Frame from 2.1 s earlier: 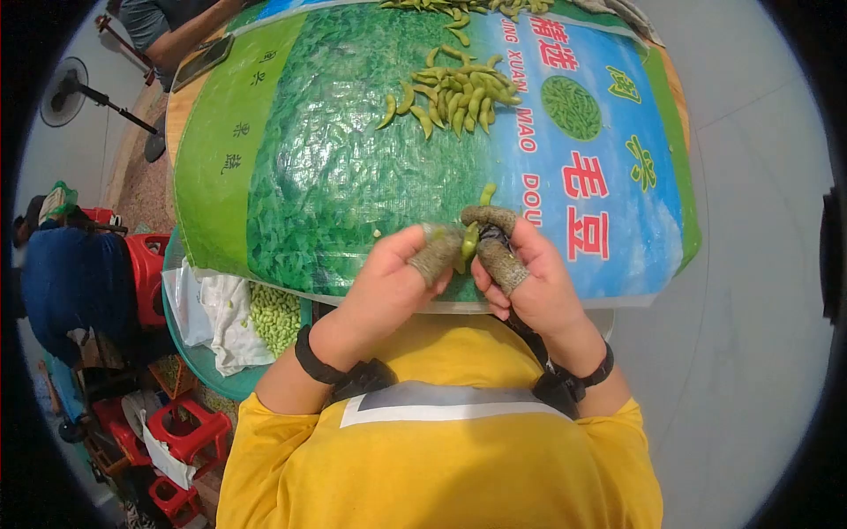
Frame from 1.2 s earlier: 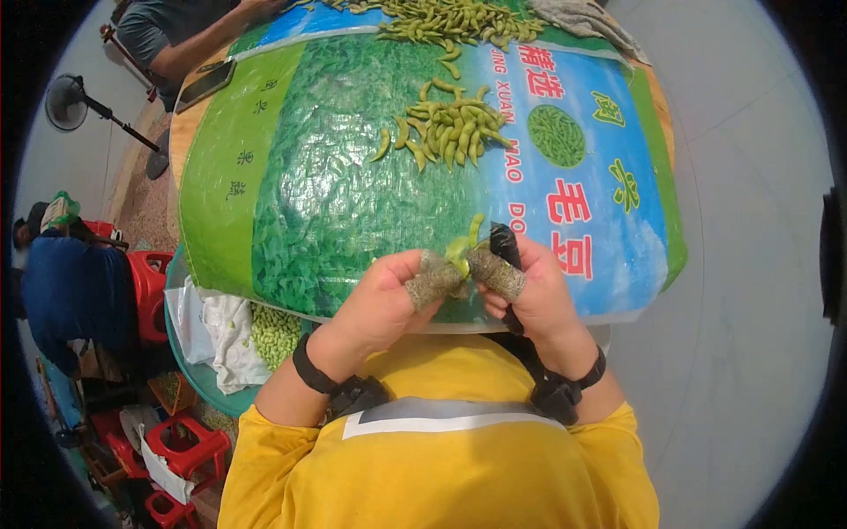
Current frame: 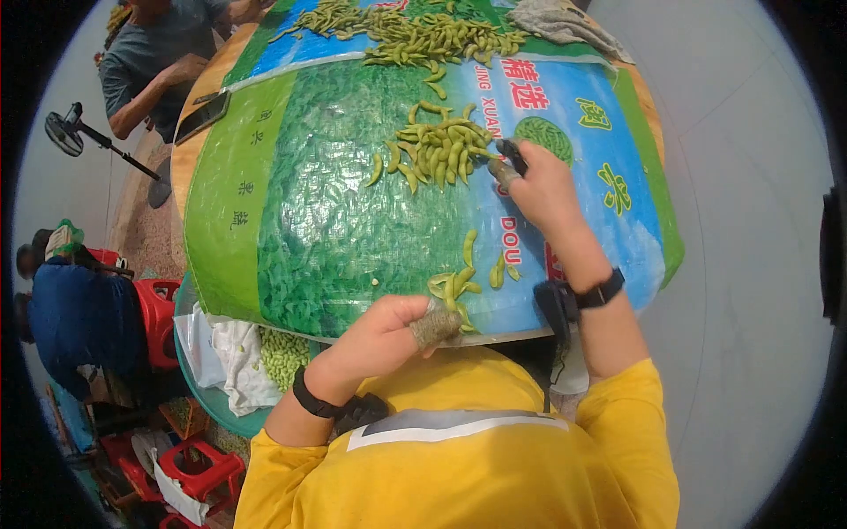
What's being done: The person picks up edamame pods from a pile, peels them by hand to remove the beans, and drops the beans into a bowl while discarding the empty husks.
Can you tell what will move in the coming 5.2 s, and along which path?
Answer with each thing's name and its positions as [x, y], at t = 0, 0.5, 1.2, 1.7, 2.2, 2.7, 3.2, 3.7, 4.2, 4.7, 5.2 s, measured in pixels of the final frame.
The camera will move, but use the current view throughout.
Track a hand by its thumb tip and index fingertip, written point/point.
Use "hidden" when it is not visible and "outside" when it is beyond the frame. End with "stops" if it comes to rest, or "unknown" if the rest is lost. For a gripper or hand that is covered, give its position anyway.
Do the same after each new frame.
small black-handled knife: [512, 156] [511, 254] [488, 294] [476, 314] [486, 279] [493, 276] [489, 285] [507, 256] [496, 285] [501, 333] [519, 327]
green edamame pod: [484, 155] [476, 281] [461, 282] [454, 301] [445, 291] [453, 296] [464, 287] [464, 287] [455, 309] [468, 337] [489, 374]
left hand: [450, 323]/[460, 331] [468, 301]/[476, 273] [456, 305]/[455, 298] [439, 306]/[460, 295] [449, 314]/[457, 299] [447, 297]/[462, 304] [472, 307]/[478, 323] [455, 281]/[465, 296] [458, 323]/[466, 325] [452, 313]/[463, 319] [478, 378]/[488, 379]
right hand: [496, 164]/[504, 158] [489, 270]/[489, 268] [484, 312]/[464, 286] [477, 315]/[447, 297] [463, 292]/[456, 285] [469, 288]/[465, 285] [474, 299]/[465, 304] [478, 265]/[479, 270] [471, 302]/[468, 308] [466, 346]/[477, 327] [513, 346]/[485, 333]

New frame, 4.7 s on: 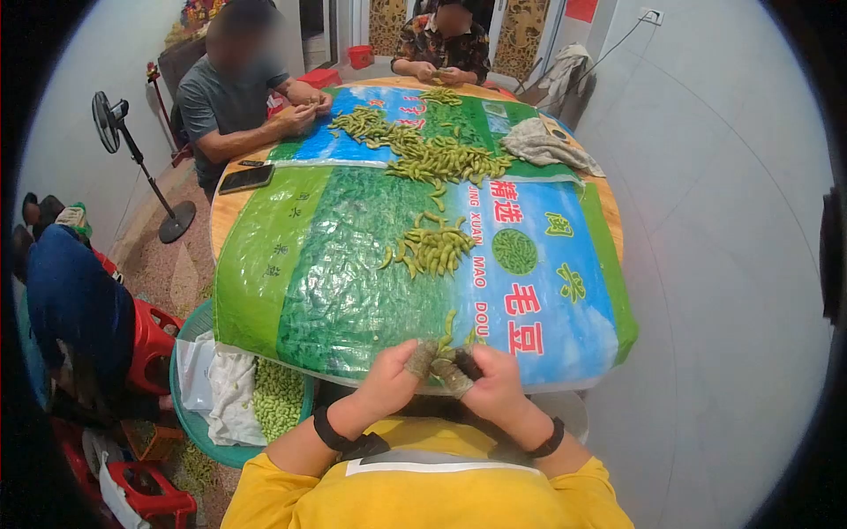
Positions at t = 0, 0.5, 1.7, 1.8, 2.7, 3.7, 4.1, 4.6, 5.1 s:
small black-handled knife: [467, 364] [480, 358] [495, 374] [488, 381] [481, 365] [469, 356] [479, 342] [484, 234] [477, 287]
green edamame pod: [443, 356] [453, 374] [458, 385] [456, 388] [456, 377] [453, 361] [464, 344] hidden hidden
left hand: [434, 348]/[441, 358] [449, 389]/[457, 395] [449, 372]/[457, 379] [450, 373]/[457, 378] [459, 384]/[469, 383] [445, 368]/[450, 368] [425, 334]/[432, 350] [412, 328]/[421, 343] [432, 324]/[445, 328]
right hand: [442, 371]/[451, 359] [475, 371]/[456, 363] [472, 381]/[471, 377] [468, 389]/[468, 379] [476, 368]/[467, 372] [448, 369]/[446, 357] [466, 352]/[460, 350] [470, 238]/[479, 238] [453, 294]/[459, 297]

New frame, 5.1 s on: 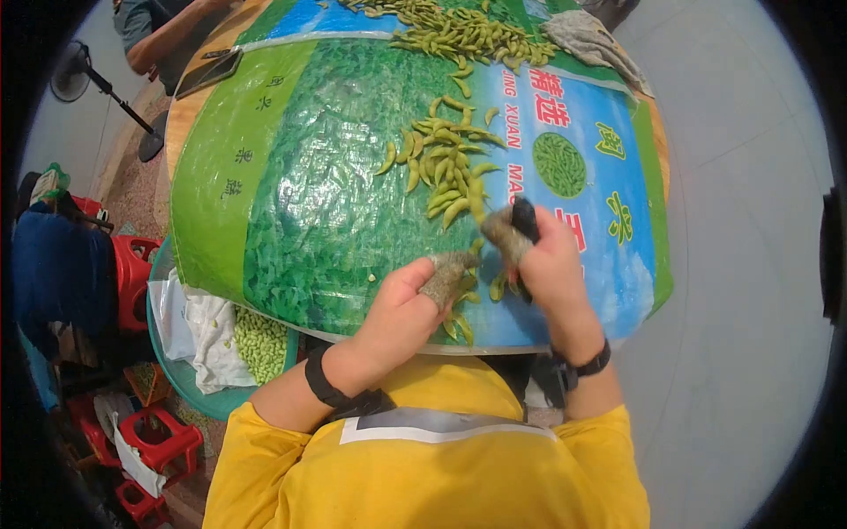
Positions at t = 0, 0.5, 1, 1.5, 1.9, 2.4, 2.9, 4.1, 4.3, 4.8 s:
small black-handled knife: [524, 222] [514, 284] [498, 307] [501, 324] [510, 307] [511, 298] [510, 325] [512, 281] [513, 283] [506, 298]
green edamame pod: [482, 220] [476, 270] [471, 287] [475, 317] [480, 306] [474, 337] [490, 318] [486, 270] [482, 271] [475, 270]
left hand: [456, 275]/[473, 280] [471, 316]/[481, 304] [457, 326]/[462, 315] [477, 344]/[484, 322] [474, 317]/[481, 334] [479, 327]/[484, 322] [480, 308]/[483, 308] [458, 269]/[466, 283] [454, 274]/[465, 280] [456, 291]/[458, 280]
right hand: [489, 229]/[494, 231] [491, 301]/[494, 268] [489, 331]/[482, 289] [503, 333]/[477, 309] [508, 316]/[494, 299] [489, 309]/[487, 299] [485, 341]/[484, 321] [477, 292]/[478, 275] [479, 297]/[479, 279] [480, 309]/[493, 293]

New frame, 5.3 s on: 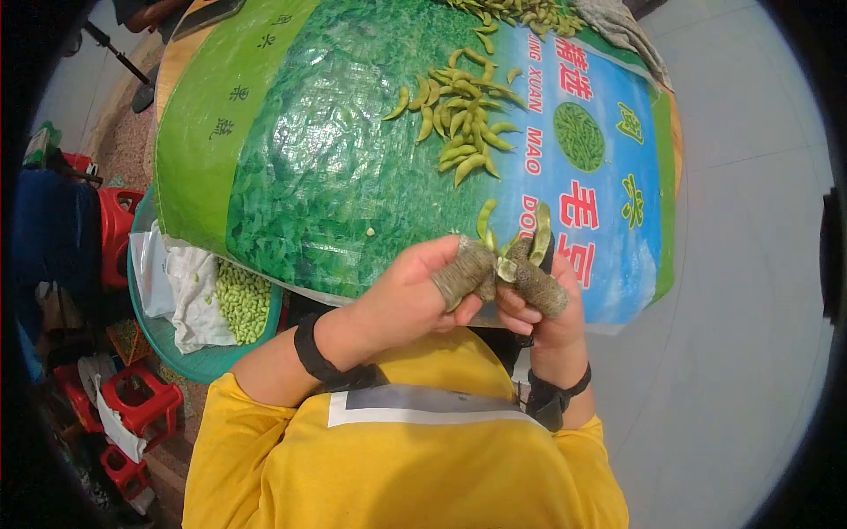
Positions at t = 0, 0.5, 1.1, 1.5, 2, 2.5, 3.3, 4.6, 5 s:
small black-handled knife: [540, 259] [517, 276] [529, 283] [528, 279] [535, 189] [516, 230] [508, 263] [506, 246] [503, 248]
green edamame pod: [516, 255] [501, 271] [503, 280] [491, 280] [476, 279] [476, 279] hidden hidden hidden
green edamame pod: hidden hidden hidden hidden [466, 165] [479, 220] [477, 238] [474, 246] [471, 228]
left hand: [478, 258]/[486, 281] [487, 267]/[484, 275] [493, 295]/[484, 284] [500, 286]/[496, 283] [424, 214]/[447, 241] [452, 252]/[468, 218] [461, 259]/[473, 243] [463, 237]/[474, 249] [468, 243]/[477, 233]
right hand: [530, 268]/[514, 259] [484, 289]/[489, 267] [500, 306]/[494, 285] [496, 310]/[490, 285] [491, 216]/[508, 196] [501, 243]/[507, 222] [496, 280]/[490, 234] [492, 273]/[480, 240] [475, 269]/[474, 262]

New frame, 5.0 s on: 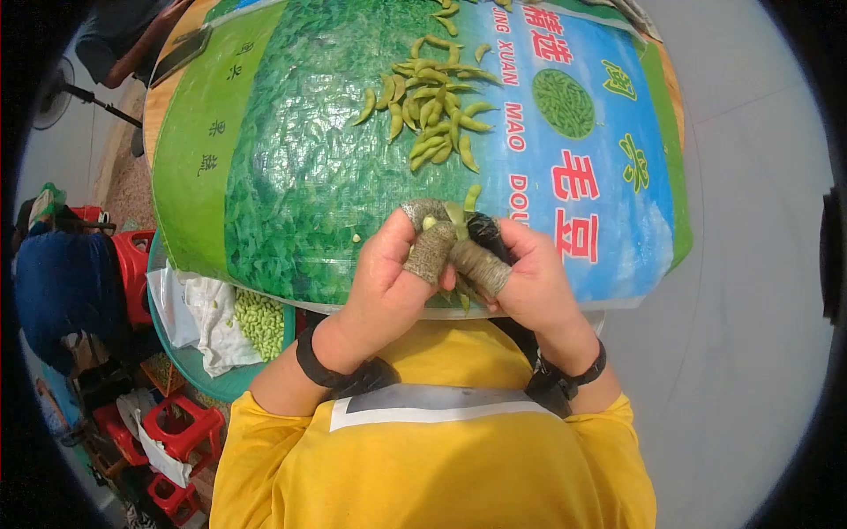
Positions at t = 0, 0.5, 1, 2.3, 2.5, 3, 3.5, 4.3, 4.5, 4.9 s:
small black-handled knife: [486, 235] [494, 254] [513, 231] [488, 148] [484, 160] [517, 183] [476, 238] [464, 268] [465, 261] [471, 273]
green edamame pod: [453, 220] [462, 219] [473, 237] [435, 247] [435, 247] [435, 247] [435, 247] hidden hidden hidden
green edamame pod: [467, 152] [467, 152] [467, 152] [467, 152] [466, 148] [484, 165] [453, 208] [429, 253] [431, 253] [431, 260]
left hand: [444, 237]/[454, 224] [447, 248]/[458, 247] [445, 243]/[456, 258] [222, 276]/[248, 284] [196, 306]/[204, 291] [188, 308]/[195, 301] [274, 310]/[280, 311] [421, 278]/[419, 255] [423, 278]/[420, 260] [445, 263]/[442, 257]
right hand: [457, 262]/[459, 254] [471, 267]/[485, 248] [489, 257]/[485, 245] [468, 163]/[492, 150] [480, 168]/[491, 157] [491, 192]/[491, 167] [438, 249]/[443, 230] [453, 290]/[441, 240] [449, 274]/[428, 238] [459, 289]/[447, 256]

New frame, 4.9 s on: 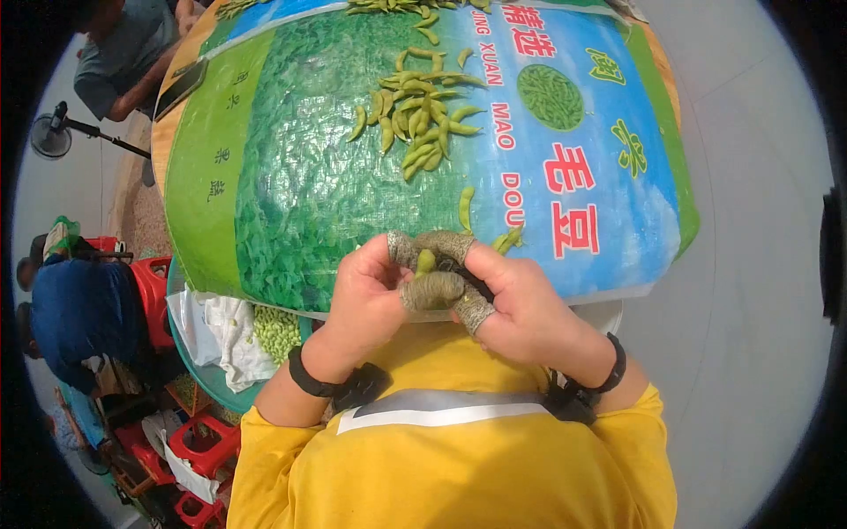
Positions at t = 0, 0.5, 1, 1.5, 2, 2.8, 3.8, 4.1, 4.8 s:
small black-handled knife: [463, 272] [468, 267] [478, 224] [530, 187] [532, 209] [520, 242] [489, 284] [462, 124] [481, 235]
green edamame pod: [425, 263] [437, 264] [443, 265] [482, 215] [509, 233] [466, 239] [457, 290] [460, 285] hidden
green edamame pod: hidden hidden hidden hidden hidden [432, 137] [432, 137] [436, 131] [433, 222]
left hand: [437, 264]/[436, 259] [429, 262]/[425, 257] [436, 257]/[440, 239] [465, 225]/[453, 231] [488, 261]/[500, 276] [434, 232]/[451, 229] [388, 207]/[411, 205] [396, 210]/[423, 217] [431, 232]/[443, 221]
right hand: [452, 289]/[438, 257] [459, 279]/[442, 238] [455, 249]/[457, 238] [513, 191]/[506, 187] [544, 216]/[524, 219] [475, 266]/[485, 244] [478, 306]/[478, 279] [447, 139]/[466, 131] [467, 257]/[463, 212]

